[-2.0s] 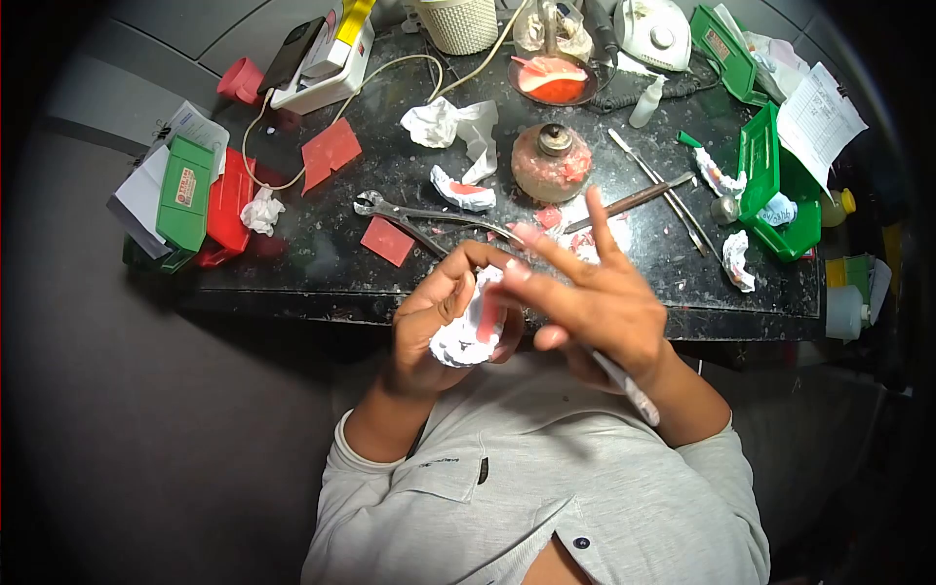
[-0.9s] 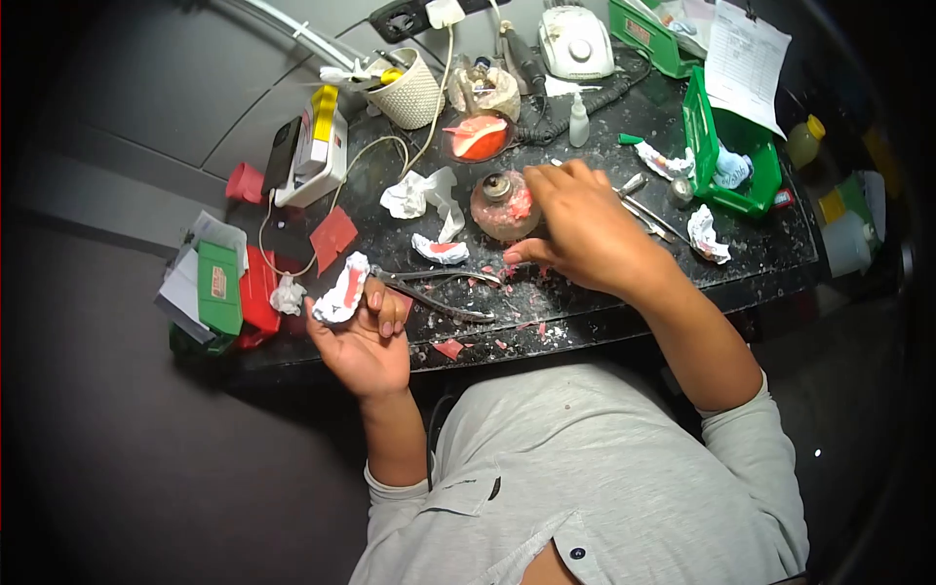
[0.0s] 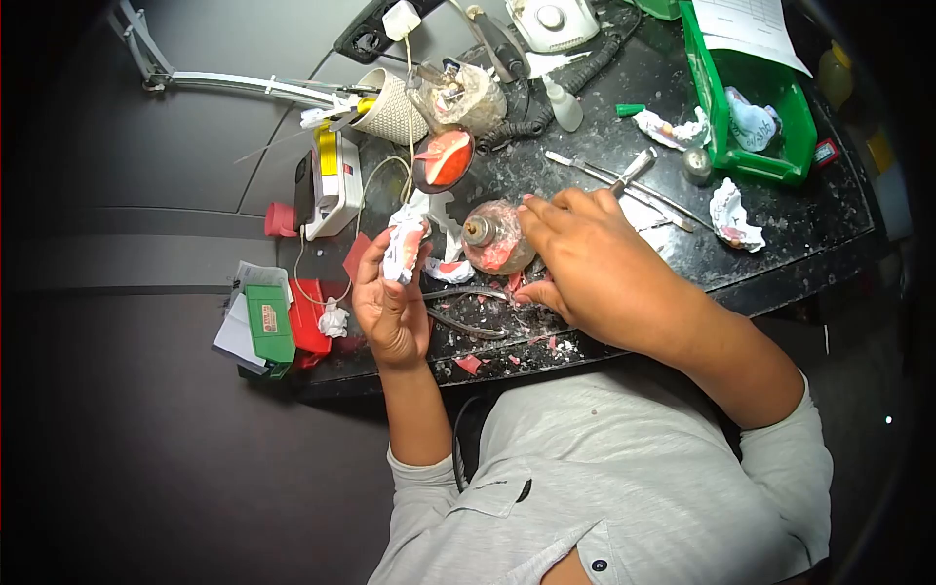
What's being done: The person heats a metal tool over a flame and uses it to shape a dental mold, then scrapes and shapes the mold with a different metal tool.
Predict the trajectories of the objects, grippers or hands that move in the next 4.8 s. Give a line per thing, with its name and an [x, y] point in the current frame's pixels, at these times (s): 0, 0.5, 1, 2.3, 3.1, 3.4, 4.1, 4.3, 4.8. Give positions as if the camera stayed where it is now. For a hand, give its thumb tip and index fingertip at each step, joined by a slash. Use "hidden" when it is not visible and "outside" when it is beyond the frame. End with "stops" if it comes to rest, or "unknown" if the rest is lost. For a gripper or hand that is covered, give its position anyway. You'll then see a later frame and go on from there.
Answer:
white dental cast with pink wax, marked A: [405, 244] [418, 233] [400, 246] [444, 249] [450, 253] [424, 258] [408, 283] [404, 281] [408, 254]
left hand: [385, 279]/[388, 224] [417, 273]/[393, 211] [399, 286]/[371, 223] [478, 295]/[412, 218] [494, 295]/[423, 228] [457, 292]/[391, 237] [395, 315]/[388, 268] [406, 322]/[386, 262] [429, 281]/[376, 243]
right hand: [526, 279]/[536, 225] [543, 292]/[538, 229] [538, 290]/[537, 223] unknown

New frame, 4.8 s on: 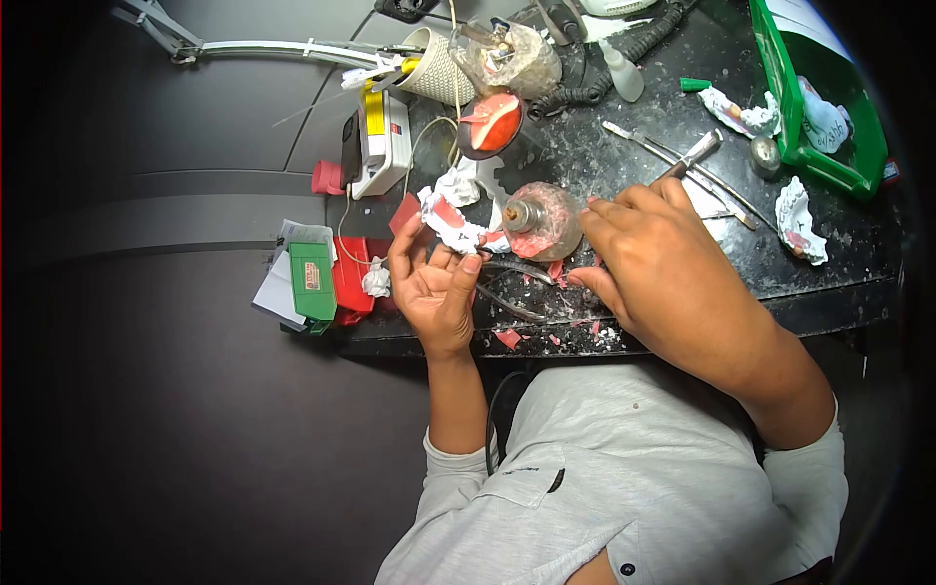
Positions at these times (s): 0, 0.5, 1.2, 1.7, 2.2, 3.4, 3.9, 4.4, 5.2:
white dental cast with pink wax, marked A: [450, 222] [453, 212] [482, 208] [491, 207] [403, 239] [468, 317] [487, 410] [495, 391] [433, 299]
left hand: [471, 252]/[417, 208] [480, 241]/[416, 204] [490, 230]/[470, 206] [490, 229]/[481, 205] [435, 259]/[365, 233] [451, 330]/[446, 288] [466, 428]/[434, 361] [474, 422]/[419, 367] [372, 353]/[431, 264]
right hand: [595, 273]/[599, 232] [594, 274]/[602, 236] [592, 278]/[605, 240] [592, 277]/[606, 236] [593, 279]/[602, 236] [517, 345]/[515, 324] [561, 435]/[535, 430] [561, 424]/[563, 393] [544, 347]/[554, 307]

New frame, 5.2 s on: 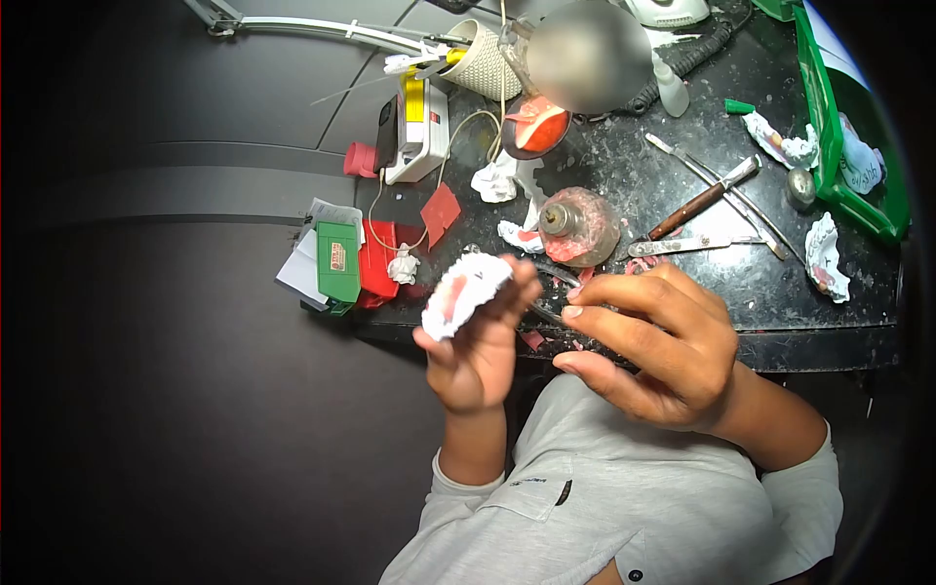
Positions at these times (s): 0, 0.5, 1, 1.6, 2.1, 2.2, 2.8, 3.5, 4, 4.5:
white dental cast with pink wax, marked A: [465, 294] [493, 211] [522, 210] [523, 212] [525, 212] [529, 213] [443, 225] [438, 365] [469, 420] [472, 424]
left hand: [399, 342]/[466, 259] [480, 244]/[486, 174] [520, 257]/[511, 167] [521, 260]/[512, 166] [527, 264]/[514, 167] [534, 264]/[516, 165] [403, 252]/[445, 198] [347, 392]/[434, 336] [354, 432]/[469, 396] [350, 432]/[470, 396]
right hand: [573, 355]/[588, 316] [569, 399]/[601, 387] [592, 401]/[605, 390] [591, 398]/[602, 388] [589, 397]/[601, 387] [591, 396]/[602, 386] [582, 395]/[604, 387] [565, 385]/[602, 385] stops

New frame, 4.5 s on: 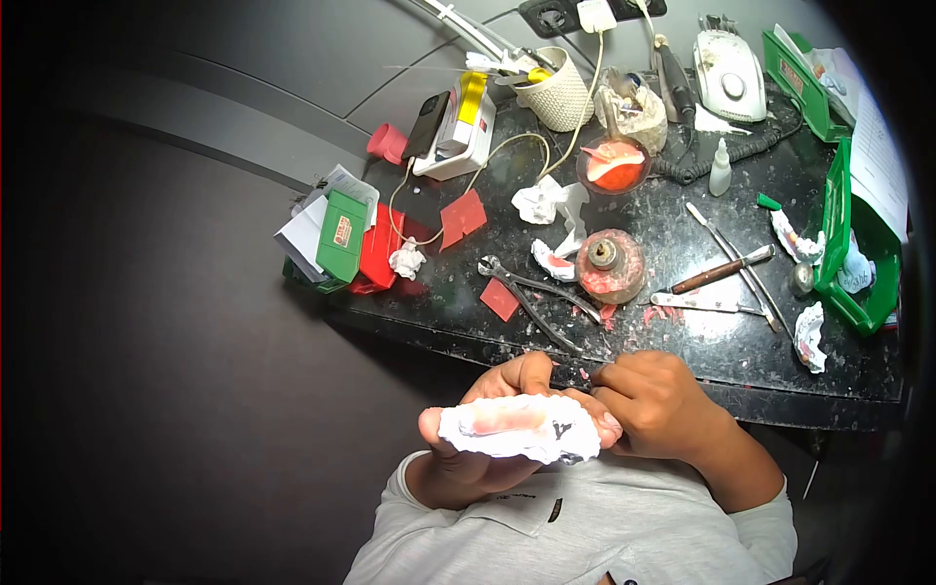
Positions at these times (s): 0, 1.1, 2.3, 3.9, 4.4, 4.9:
white dental cast with pink wax, marked A: [519, 427] [524, 413] [516, 424] [494, 425] stops
left hand: [372, 419]/[520, 399] [381, 399]/[510, 403] [407, 363]/[534, 406] [421, 348]/[522, 414] [401, 361]/[523, 413] [423, 346]/[524, 413]

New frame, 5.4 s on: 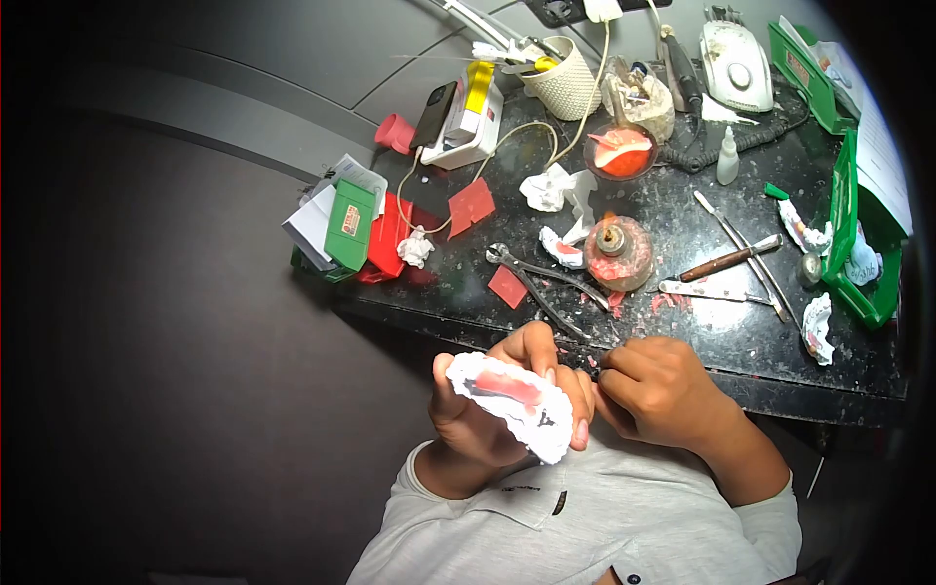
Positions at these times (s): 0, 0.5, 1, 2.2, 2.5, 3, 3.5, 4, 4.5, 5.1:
white dental cast with pink wax, marked A: [512, 402] [508, 331] [513, 298] [519, 252] [521, 262] [530, 275] [536, 271] [531, 270] [525, 273] [523, 273]
wax knife with wooden handle: [718, 262] [718, 262] [723, 264] [737, 144] [717, 178] [675, 283] [668, 285] [661, 289] [668, 285] [699, 254]
left hand: [404, 343]/[531, 376] [444, 295]/[517, 308] [455, 276]/[514, 289] [478, 236]/[522, 218] [484, 242]/[535, 231] [494, 251]/[545, 236] [500, 251]/[533, 237] [493, 253]/[534, 236] [487, 248]/[537, 236] [489, 247]/[544, 244]
right hand: [593, 385]/[624, 392] [697, 314]/[700, 301] [727, 261]/[715, 250] [697, 157]/[689, 119] [672, 192]/[667, 158] [613, 294]/[603, 258] [605, 292]/[589, 265] [603, 294]/[563, 269] [619, 290]/[596, 269] [644, 274]/[626, 234]

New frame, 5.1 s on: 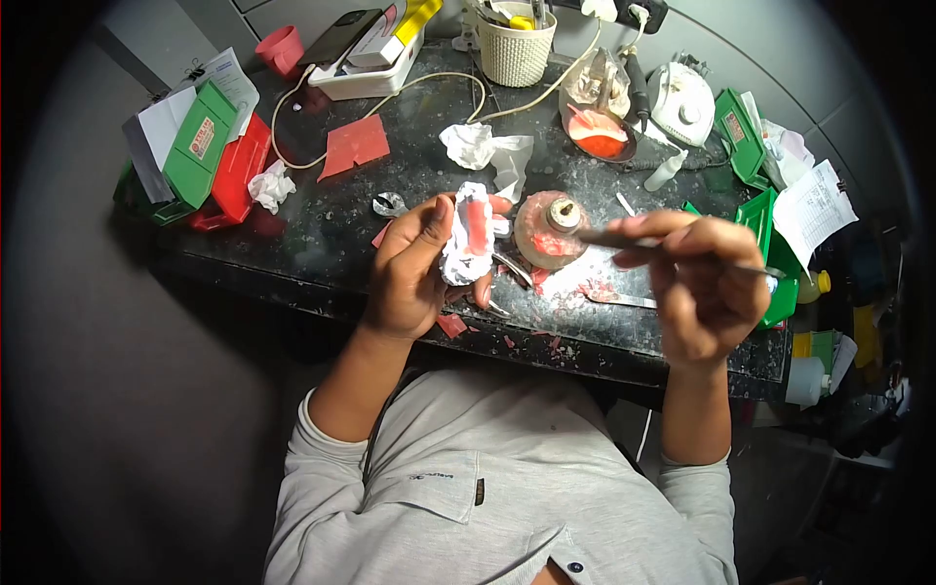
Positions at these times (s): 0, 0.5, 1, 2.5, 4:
white dental cast with pink wax, marked A: [469, 233] [465, 230] [471, 234] [477, 237] [470, 336]
wax knife with wooden handle: [651, 249] [702, 189] [682, 207] [610, 270] [703, 212]
left hand: [437, 191]/[497, 203] [431, 188]/[497, 200] [439, 189]/[501, 207] [450, 193]/[503, 216] [393, 288]/[479, 268]
right hand: [650, 261]/[679, 224] [704, 199]/[724, 172] [708, 214]/[715, 183] [627, 275]/[645, 243] [707, 194]/[708, 201]

